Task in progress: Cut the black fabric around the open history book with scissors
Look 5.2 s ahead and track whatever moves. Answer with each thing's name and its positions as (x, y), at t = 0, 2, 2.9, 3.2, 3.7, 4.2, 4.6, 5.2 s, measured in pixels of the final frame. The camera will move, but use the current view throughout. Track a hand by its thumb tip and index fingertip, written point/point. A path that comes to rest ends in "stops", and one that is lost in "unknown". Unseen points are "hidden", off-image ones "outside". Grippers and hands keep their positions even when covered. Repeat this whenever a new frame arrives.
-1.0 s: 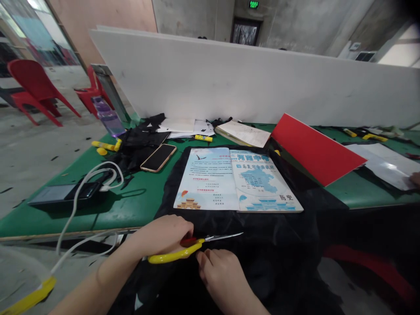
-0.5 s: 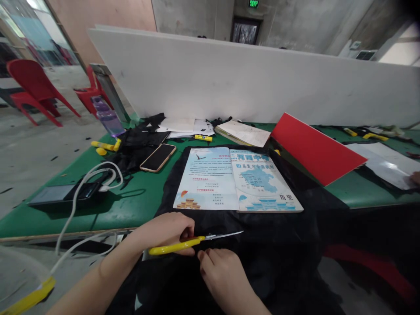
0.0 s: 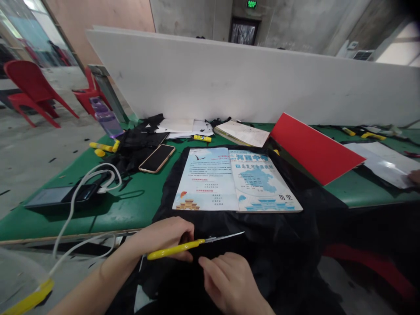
scissors with yellow and red handles: (200, 242) (228, 246) (198, 266) (202, 255) (205, 253) (203, 254) (207, 243) (207, 230)
left hand: (189, 260)/(190, 246) (212, 271)/(222, 269) (187, 272)/(182, 270) (197, 257)/(189, 257) (197, 262)/(190, 256) (197, 263)/(190, 258) (202, 248)/(192, 248) (198, 234)/(194, 241)
right hand: (213, 268)/(202, 261) (238, 266)/(233, 271) (288, 242)/(283, 233) (285, 241)/(271, 227) (286, 238)/(272, 225) (276, 225)/(273, 207) (248, 212)/(248, 181) (241, 204)/(237, 179)

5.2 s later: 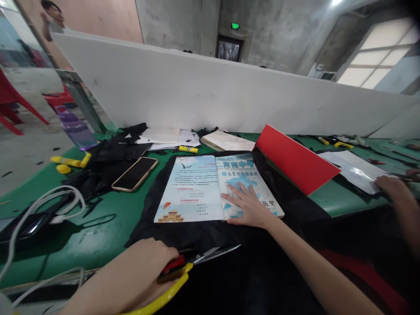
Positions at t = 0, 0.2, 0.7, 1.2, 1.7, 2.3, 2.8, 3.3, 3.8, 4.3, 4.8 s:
scissors with yellow and red handles: (188, 263) (188, 260) (182, 257) (204, 227) (220, 203) (237, 200) (242, 197) (263, 181) (276, 164) (274, 167) (259, 161)
large black fabric sheet: (238, 246) (238, 246) (238, 246) (238, 246) (238, 246) (238, 246) (238, 246) (238, 246) (238, 246) (238, 246) (236, 233)
left hand: (178, 271)/(172, 279) (175, 267)/(171, 279) (166, 268)/(162, 274) unknown
right hand: (229, 223)/(223, 195) (229, 219)/(223, 192) (247, 192)/(237, 185) (246, 234)/(239, 237) (214, 247)/(220, 217) (239, 222)/(237, 202) (238, 215)/(236, 201) (257, 184)/(250, 188) (275, 170)/(280, 165) (271, 169)/(275, 172) (258, 163)/(265, 165)

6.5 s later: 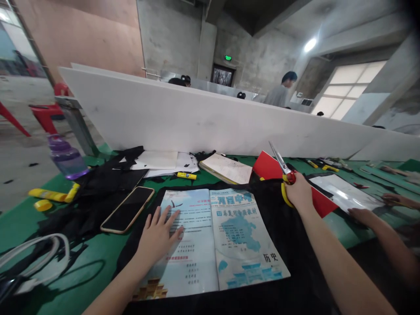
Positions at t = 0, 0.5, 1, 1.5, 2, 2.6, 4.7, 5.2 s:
scissors with yellow and red handles: (286, 174) (273, 156) (258, 160) (252, 202) (219, 217) (210, 218) hidden (156, 286)
large black fabric sheet: (240, 299) (230, 290) (224, 274) (221, 299) (221, 299) (221, 299) (225, 289) (227, 296)
open history book: (213, 235) (205, 228) (204, 216) stops
left hand: (181, 228)/(179, 211) (174, 224)/(171, 208) (175, 212)/(172, 198) (215, 220)/(216, 212) (211, 229)/(215, 217) (211, 242)/(214, 218) unknown
right hand: (285, 183)/(288, 177) (273, 162)/(277, 156) (261, 166)/(267, 162) (235, 208)/(243, 206) (211, 230)/(216, 216) (204, 243)/(204, 222) (221, 312)/(213, 310) outside

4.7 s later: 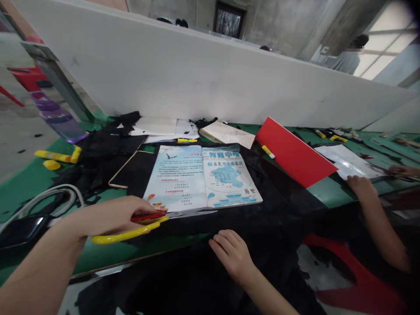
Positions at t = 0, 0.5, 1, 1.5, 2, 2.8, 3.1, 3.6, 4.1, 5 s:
scissors with yellow and red handles: hidden (161, 224) (161, 228) (182, 221) (191, 220) (194, 223) (190, 227) (200, 215) (209, 204) hidden
large black fabric sheet: (220, 227) (220, 230) (222, 226) (226, 223) (229, 221) (232, 219) (232, 220) (232, 215) stops
right hand: (216, 243)/(210, 242) (228, 254)/(219, 249) (230, 251)/(220, 245) (230, 252)/(219, 246) (233, 251)/(221, 244) (236, 252)/(224, 245) (241, 241)/(237, 224) (250, 223)/(245, 212) (211, 232)/(210, 238) (212, 255)/(215, 236)

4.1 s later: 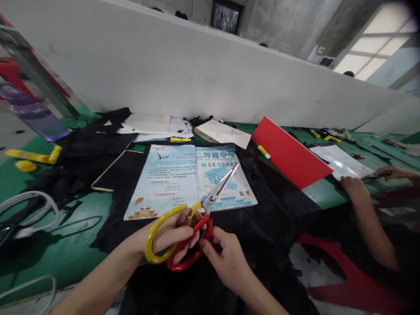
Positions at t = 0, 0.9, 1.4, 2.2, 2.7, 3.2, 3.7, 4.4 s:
scissors with yellow and red handles: (200, 211) hidden hidden (189, 240) (208, 225) (212, 226) (214, 227) (201, 240)
large black fabric sheet: (223, 226) (223, 226) (220, 239) (219, 240) (219, 239) (218, 238) (218, 239) (211, 236)
right hand: (201, 241)/(201, 248) (202, 265)/(206, 244) (228, 276)/(216, 264) (232, 281)/(223, 267) (232, 285)/(225, 267) (230, 284)/(223, 267) (226, 304)/(221, 273) (265, 219)/(259, 219)

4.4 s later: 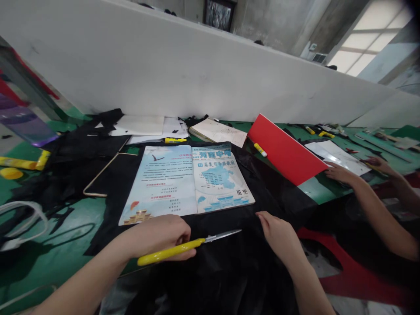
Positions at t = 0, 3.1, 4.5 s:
scissors with yellow and red handles: (198, 242) (170, 195) (180, 184)
smartphone in a beige case: (109, 175) (103, 163) (107, 166)
left hand: (191, 253)/(179, 254) (72, 163)/(87, 164) (182, 208)/(180, 204)
right hand: (263, 217)/(257, 217) (116, 149)/(114, 154) (221, 225)/(219, 214)

